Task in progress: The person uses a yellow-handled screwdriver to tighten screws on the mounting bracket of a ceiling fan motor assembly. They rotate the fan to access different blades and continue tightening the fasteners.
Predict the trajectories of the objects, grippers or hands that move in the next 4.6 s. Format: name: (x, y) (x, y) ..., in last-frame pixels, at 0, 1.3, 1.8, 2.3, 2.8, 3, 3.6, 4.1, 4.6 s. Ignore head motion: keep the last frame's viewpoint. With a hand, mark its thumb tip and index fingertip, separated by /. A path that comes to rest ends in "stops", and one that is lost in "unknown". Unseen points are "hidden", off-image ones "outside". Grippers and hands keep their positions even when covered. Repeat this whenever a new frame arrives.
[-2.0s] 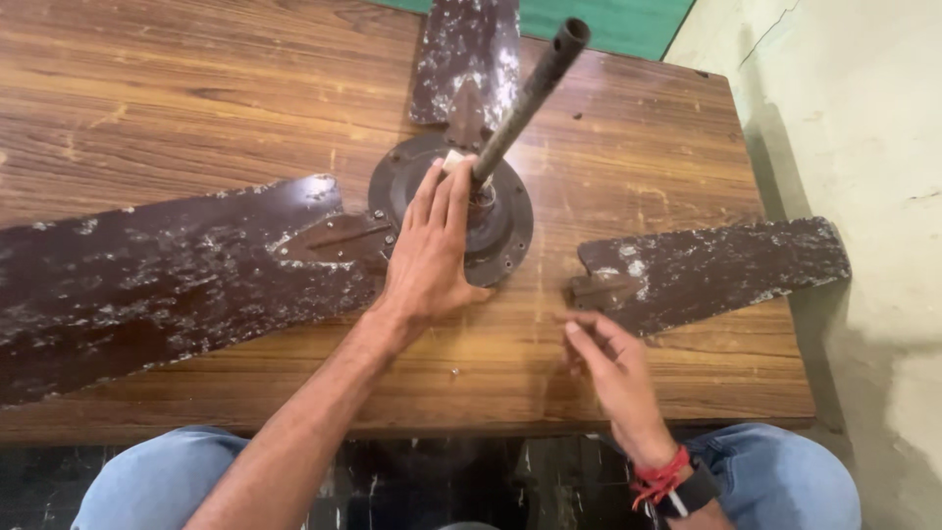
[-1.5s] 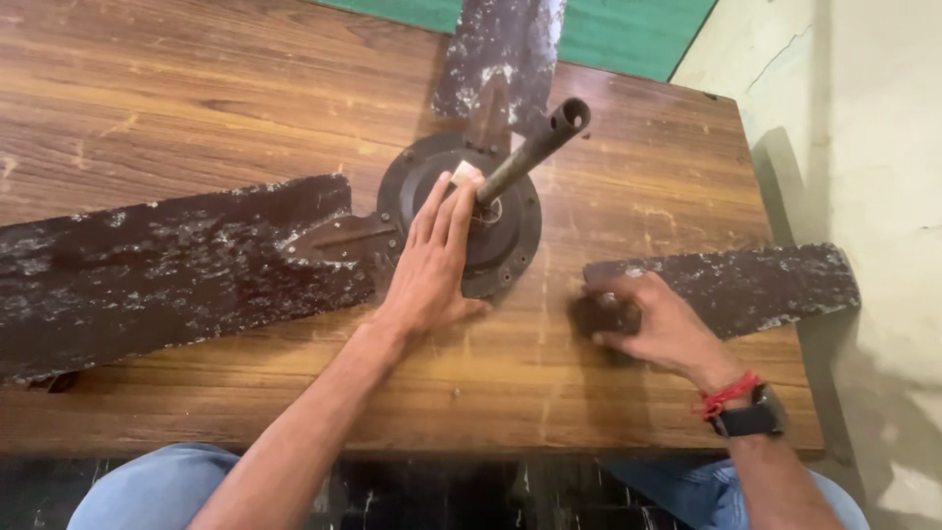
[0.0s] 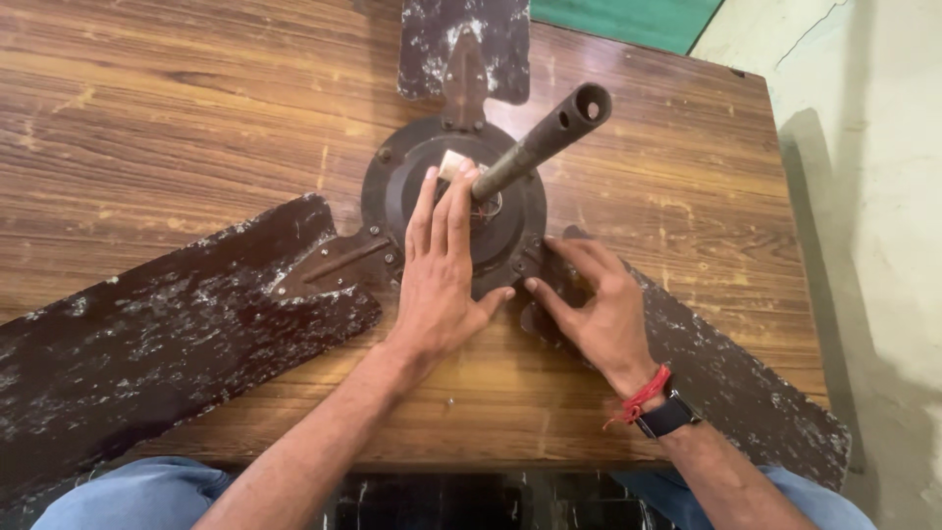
brown fan blade with chipped paint: (698, 368) (693, 357) (690, 353) (684, 354) (675, 358) (675, 358) (675, 358) (675, 358) (683, 343)
yellow-handled screwdriver: hidden hidden hidden hidden hidden hidden (618, 276) (596, 272) (589, 276)
left hand: (510, 292)/(458, 176) (503, 270)/(458, 176) stops
right hand: (531, 285)/(548, 240) (531, 286)/(545, 236) (531, 288)/(546, 241) (531, 287)/(552, 245) (454, 430)/(453, 403) (451, 414)/(447, 407) (579, 263)/(576, 230) (561, 266)/(557, 252) (528, 294)/(546, 253)

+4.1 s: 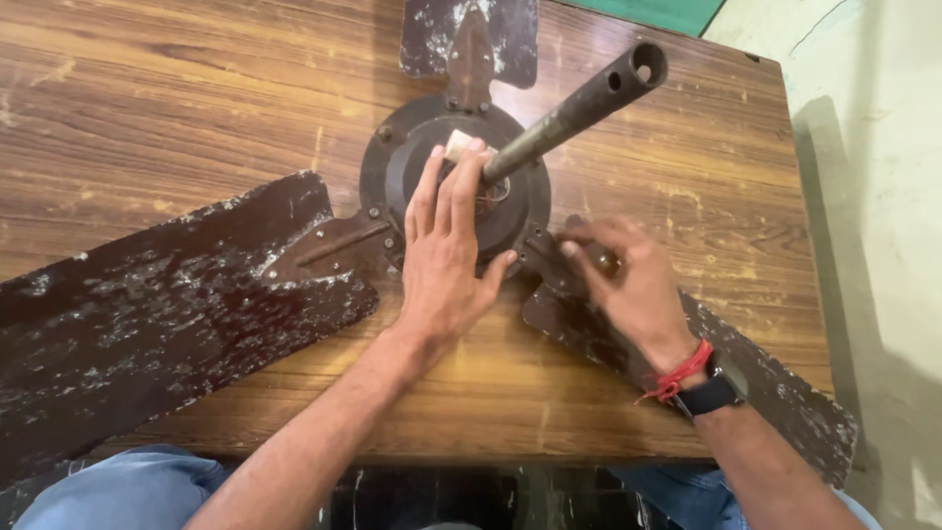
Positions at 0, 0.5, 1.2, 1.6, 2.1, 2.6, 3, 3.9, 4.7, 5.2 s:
brown fan blade with chipped paint: (715, 350) (715, 335) (728, 327) (721, 329) (718, 333) (713, 334) (713, 336) (711, 337) (703, 333) (703, 333)
yellow-handled screwdriver: (605, 261) (598, 264) (588, 269) hidden hidden hidden (590, 273) (589, 271) (601, 265) (592, 265)
right hand: (569, 254)/(565, 239) (535, 282)/(555, 240) (540, 279)/(558, 238) (538, 279)/(560, 239) (539, 281)/(561, 241) (538, 277)/(559, 236) (540, 279)/(564, 239) (542, 282)/(559, 241) (564, 247)/(563, 231) (558, 244)/(555, 231)

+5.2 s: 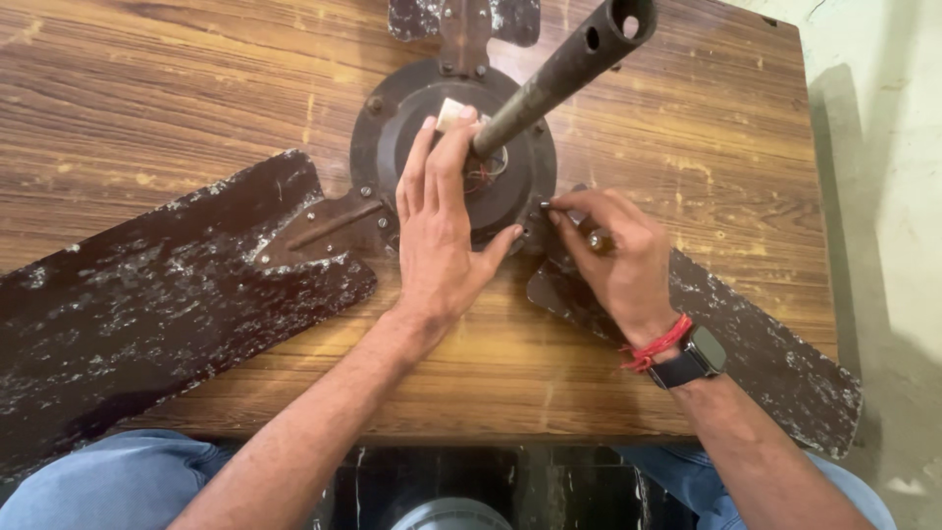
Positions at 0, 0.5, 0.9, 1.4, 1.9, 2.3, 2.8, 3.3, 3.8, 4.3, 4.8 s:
yellow-handled screwdriver: (596, 240) (591, 240) (593, 231) (593, 227) (621, 213) (629, 214) (621, 197) (605, 197) (592, 200) (585, 199) (582, 198)
right hand: (561, 218)/(557, 204) (557, 216)/(555, 205) (551, 213)/(553, 199) (552, 214)/(555, 203) (568, 199)/(571, 188) (638, 206)/(642, 151) (633, 194)/(642, 141) (610, 198)/(638, 169) (594, 209)/(623, 180) (608, 204)/(618, 177) (610, 205)/(626, 195)

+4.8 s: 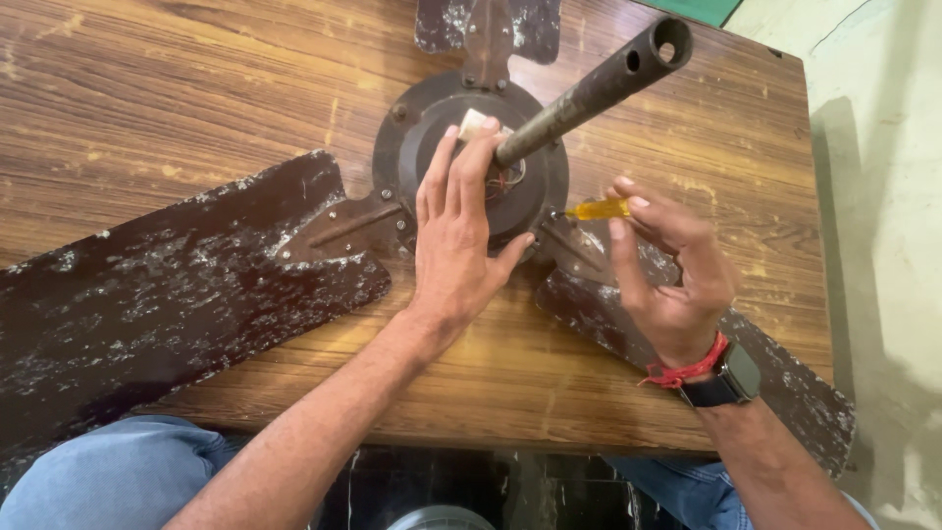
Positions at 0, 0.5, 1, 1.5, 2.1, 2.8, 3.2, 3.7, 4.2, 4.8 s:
right hand: (622, 219)/(638, 210) (618, 221)/(632, 219) stops

